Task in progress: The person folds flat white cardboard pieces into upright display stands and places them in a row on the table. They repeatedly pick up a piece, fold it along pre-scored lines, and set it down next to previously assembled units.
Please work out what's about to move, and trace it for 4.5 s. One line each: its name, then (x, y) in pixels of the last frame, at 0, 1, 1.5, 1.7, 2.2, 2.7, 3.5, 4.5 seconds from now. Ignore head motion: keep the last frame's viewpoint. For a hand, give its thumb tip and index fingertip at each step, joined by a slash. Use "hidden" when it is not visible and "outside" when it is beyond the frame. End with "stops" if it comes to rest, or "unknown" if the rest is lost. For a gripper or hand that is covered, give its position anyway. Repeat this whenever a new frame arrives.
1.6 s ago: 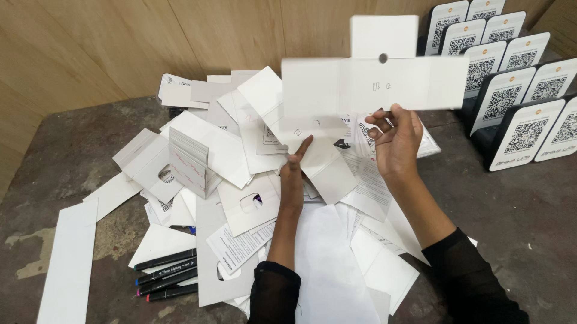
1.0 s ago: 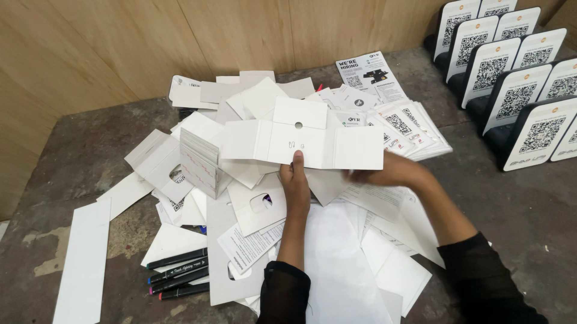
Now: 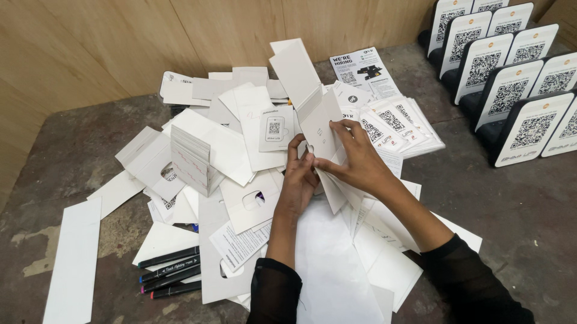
stack of T-shaped white cardboard blanks: (320, 131) (344, 121) (328, 128) (346, 111) (377, 117) (389, 87) (350, 115) (371, 105)
rectangular white cardboard strip: (257, 126) (257, 126) (257, 126) (257, 126) (264, 126) (288, 116) (332, 113) (332, 113)
left hand: (311, 152)/(305, 133) (289, 155)/(274, 136) (314, 168)/(304, 151) (309, 171)/(296, 153) (281, 160)/(266, 145) (302, 154)/(306, 137) (264, 141)/(238, 125) (342, 152)/(344, 131)
right hand: (314, 166)/(332, 124) (332, 145)/(352, 120) (318, 156)/(341, 128) (336, 129)/(347, 117) (399, 98)/(367, 100) (385, 106)/(381, 90) (337, 136)/(348, 129) (386, 111)/(354, 110)

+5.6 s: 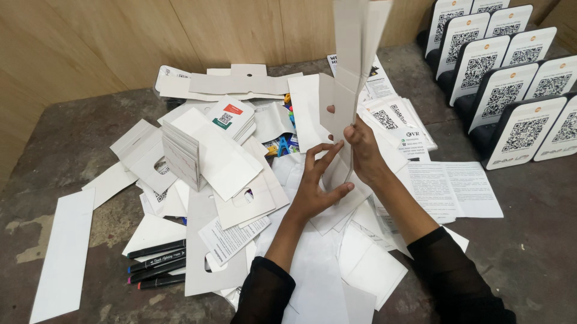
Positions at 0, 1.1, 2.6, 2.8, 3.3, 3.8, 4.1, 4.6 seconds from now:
stack of T-shaped white cardboard blanks: (347, 103) (350, 124) (338, 133) (337, 132) (325, 127) (344, 128) (348, 132) (352, 135)
left hand: (352, 188)/(341, 144) (341, 179)/(315, 142) (338, 168)/(293, 144) (334, 168)/(293, 144) (333, 171)/(299, 147) (336, 176)/(314, 158) (340, 176)/(321, 160) (338, 176)/(320, 153)
right hand: (350, 129)/(332, 112) (349, 150)/(337, 113) (361, 117)/(355, 111) (367, 110)/(394, 76) (398, 120)/(356, 87) (367, 139)/(354, 92) (361, 144)/(361, 96) (367, 160)/(370, 102)

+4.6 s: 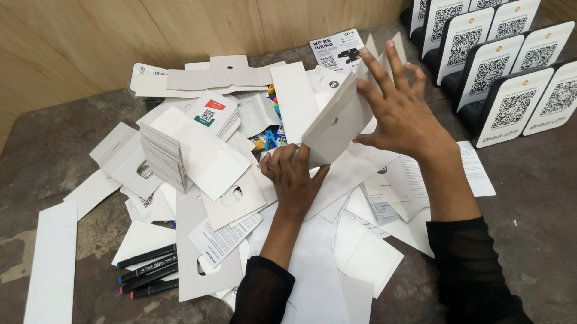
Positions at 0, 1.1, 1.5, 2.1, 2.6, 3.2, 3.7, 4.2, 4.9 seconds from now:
stack of T-shaped white cardboard blanks: (338, 121) (344, 137) (340, 135) (347, 141) (405, 157) (465, 143) (522, 180) outside (552, 172)
left hand: (327, 164)/(306, 143) (315, 154)/(311, 143) (316, 152)/(310, 141) (321, 144)/(315, 132) (378, 151)/(375, 138) (422, 154)/(418, 152) (465, 184)/(467, 180) (548, 227)/(568, 222) (445, 190)/(454, 171)
right hand: (356, 147)/(354, 86) (371, 137)/(370, 133) (369, 138)/(365, 126) (371, 175)/(385, 125) (413, 191)/(443, 147) (460, 171)/(530, 132) (507, 191)/(576, 164) outside outside

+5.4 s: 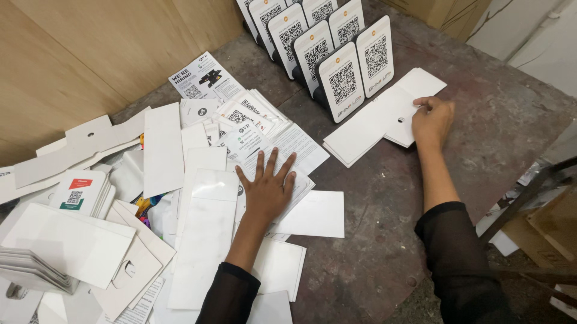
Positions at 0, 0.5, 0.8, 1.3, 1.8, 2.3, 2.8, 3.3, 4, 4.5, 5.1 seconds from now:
stack of T-shaped white cardboard blanks: (388, 115) (381, 114) (379, 116) (377, 115) (377, 116) (332, 140) stops
T-shaped white cardboard blank: (92, 147) (92, 147) (92, 147) (92, 147) (92, 147) (92, 147) (92, 147) (92, 147) (92, 147) (93, 144) (63, 111)
rectangular white cardboard strip: (163, 150) (163, 150) (163, 150) (163, 150) (163, 150) (163, 150) (163, 150) (150, 151) (164, 132) stops
left hand: (292, 174)/(293, 155) (293, 175)/(293, 156) (293, 175)/(293, 157) (294, 175)/(293, 156) (294, 175)/(291, 156) (265, 185)/(255, 170) (210, 208)/(199, 192) (190, 215)/(190, 205) (187, 221)/(191, 212) (117, 165)/(112, 162) (50, 147)/(44, 128)
right hand: (424, 110)/(417, 104) (406, 114)/(412, 105) (378, 143)/(413, 108) (379, 145)/(409, 98) (379, 145)/(409, 100) (377, 97)/(382, 95) (246, 197)/(243, 187) (150, 178)/(150, 161) (144, 157)/(152, 155) (143, 154)/(144, 148) (142, 153)/(141, 147)

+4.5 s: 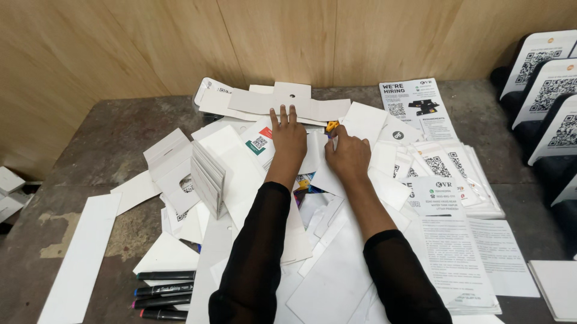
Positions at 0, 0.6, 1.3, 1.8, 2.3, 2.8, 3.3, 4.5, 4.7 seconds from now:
T-shaped white cardboard blank: (290, 105) (311, 75) (354, 146) (361, 208) (392, 173) (490, 195) (384, 184) (362, 193) (359, 197)
T-shaped white cardboard blank: hidden hidden (322, 224) (328, 196) (309, 184) (349, 175) (359, 191) (359, 198) (358, 202)
left hand: (298, 134)/(295, 128) (289, 102)/(296, 84) (295, 159)/(295, 146) (325, 184)/(303, 173) (293, 181)/(290, 167) (318, 215)/(340, 215) (338, 210)/(336, 188) (351, 201)/(343, 178) (349, 202)/(343, 177)
right hand: (331, 142)/(334, 137) (332, 141)/(335, 135) (466, 145)/(428, 142) (455, 182)/(407, 181) (446, 196)/(433, 188) (520, 186)/(497, 179) (437, 195)/(437, 166) (404, 214)/(436, 168) (393, 236)/(436, 169)

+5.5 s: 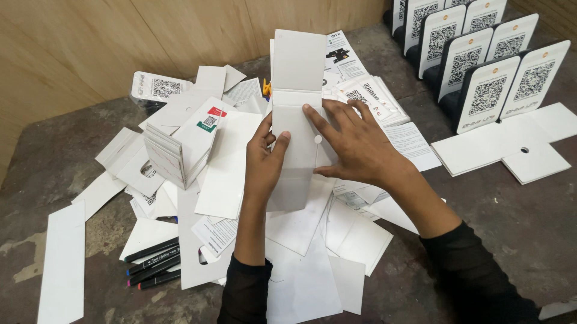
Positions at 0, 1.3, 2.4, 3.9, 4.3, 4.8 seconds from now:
T-shaped white cardboard blank: (298, 140) (527, 138) (521, 137) (516, 143) stops
T-shaped white cardboard blank: (294, 140) (527, 139) (520, 138) (516, 144) stops
left hand: (289, 135)/(278, 110) (455, 186)/(439, 141) (455, 181)/(444, 146) (344, 187)/(334, 161) (320, 194)/(306, 176) (301, 186)/(298, 176)
right hand: (317, 176)/(306, 107) (506, 168)/(555, 138) (500, 171)/(540, 143) (492, 156)/(516, 137) (366, 187)/(366, 170) (320, 197)/(319, 179)

